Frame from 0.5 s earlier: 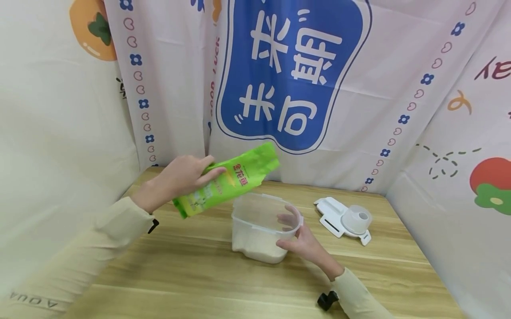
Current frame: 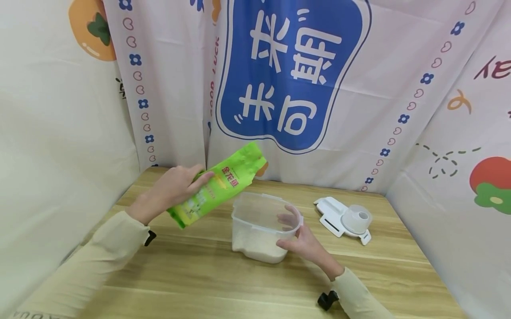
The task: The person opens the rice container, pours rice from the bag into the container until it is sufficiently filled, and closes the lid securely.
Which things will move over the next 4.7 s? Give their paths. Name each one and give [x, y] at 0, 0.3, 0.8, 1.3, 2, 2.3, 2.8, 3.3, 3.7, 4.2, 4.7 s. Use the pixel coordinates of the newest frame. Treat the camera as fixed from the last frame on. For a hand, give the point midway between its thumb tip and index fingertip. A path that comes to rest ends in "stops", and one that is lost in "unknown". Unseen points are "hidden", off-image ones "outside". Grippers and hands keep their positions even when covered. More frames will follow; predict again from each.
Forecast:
green rice bag: [218, 185] [212, 191] [199, 200] [187, 209] [178, 217] [176, 219] [174, 223] [170, 228] [174, 228] [170, 225] [170, 225]
left hand: [200, 179] [196, 184] [187, 192] [175, 194] [164, 201] [162, 203] [160, 208] [158, 212] [165, 208] [191, 209] [212, 213]

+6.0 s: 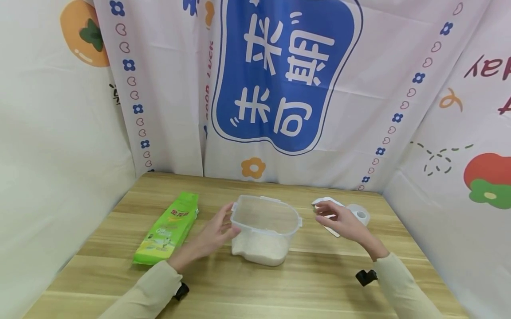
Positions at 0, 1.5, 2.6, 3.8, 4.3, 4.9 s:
white lid with clear cup: [344, 214] [344, 214] [337, 217] [334, 209] [325, 205] [311, 202]
right hand: [308, 211] [337, 203] [339, 208] [344, 196] [339, 191] [330, 186]

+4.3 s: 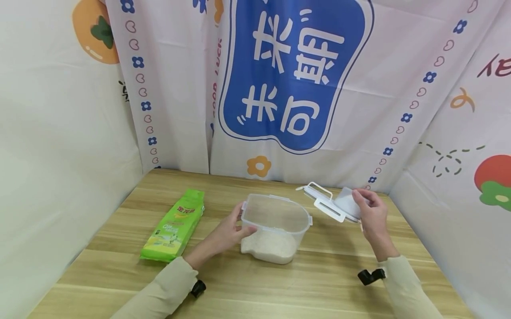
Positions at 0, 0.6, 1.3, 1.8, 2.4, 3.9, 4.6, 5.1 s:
clear plastic rice container: [274, 229] [273, 229] [273, 230] [273, 236] [273, 242] stops
white lid with clear cup: [334, 205] [321, 202] [306, 205] [289, 205] [277, 208] stops
left hand: [247, 213] [247, 213] [247, 213] [247, 213] [247, 214] [246, 213] [234, 205] [240, 207]
right hand: [346, 191] [338, 186] [325, 189] [310, 190] [295, 197] [291, 203] [299, 207] [301, 216]

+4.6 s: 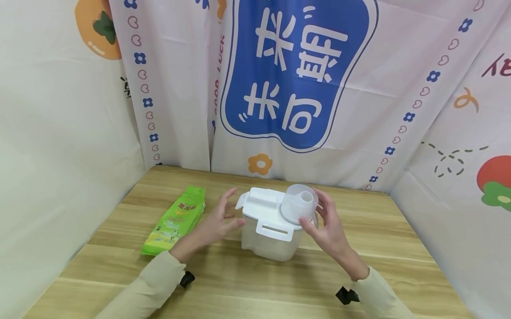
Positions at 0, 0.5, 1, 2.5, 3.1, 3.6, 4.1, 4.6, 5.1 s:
left hand: [234, 203] [241, 205] [246, 207] [252, 210] stops
right hand: [300, 205] [302, 214] [292, 224] [283, 225] [283, 224] [283, 223] [284, 223] [283, 224] [297, 218]

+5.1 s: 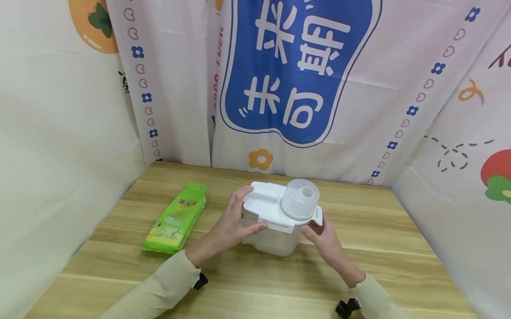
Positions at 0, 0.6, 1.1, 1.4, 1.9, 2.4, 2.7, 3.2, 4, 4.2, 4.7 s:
left hand: [253, 206] [253, 207] [250, 201] [250, 201] [245, 194] [249, 200] [257, 209] [262, 215] stops
right hand: [298, 214] [300, 209] [304, 210] [303, 212] [296, 218] [296, 219] [294, 222] [292, 225] [289, 229] stops

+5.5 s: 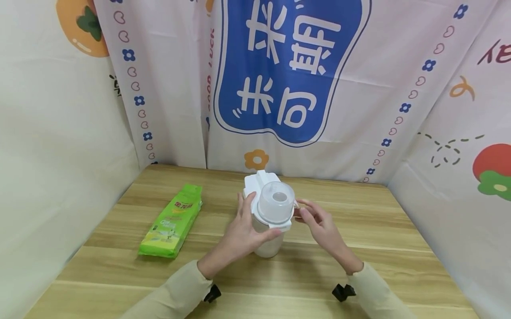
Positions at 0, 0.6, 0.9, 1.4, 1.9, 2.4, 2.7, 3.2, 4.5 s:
clear plastic rice container: [267, 242] [268, 242] [269, 242] [269, 242] [269, 241] [264, 236] [260, 228] [260, 223] [265, 230]
left hand: [261, 210] [265, 213] [265, 213] [265, 214] [264, 213] [252, 207] [240, 199] [233, 194] [250, 202]
right hand: [292, 206] [284, 189] [278, 183] [272, 184] [272, 184] [279, 185] [280, 188] [280, 193] [285, 206]

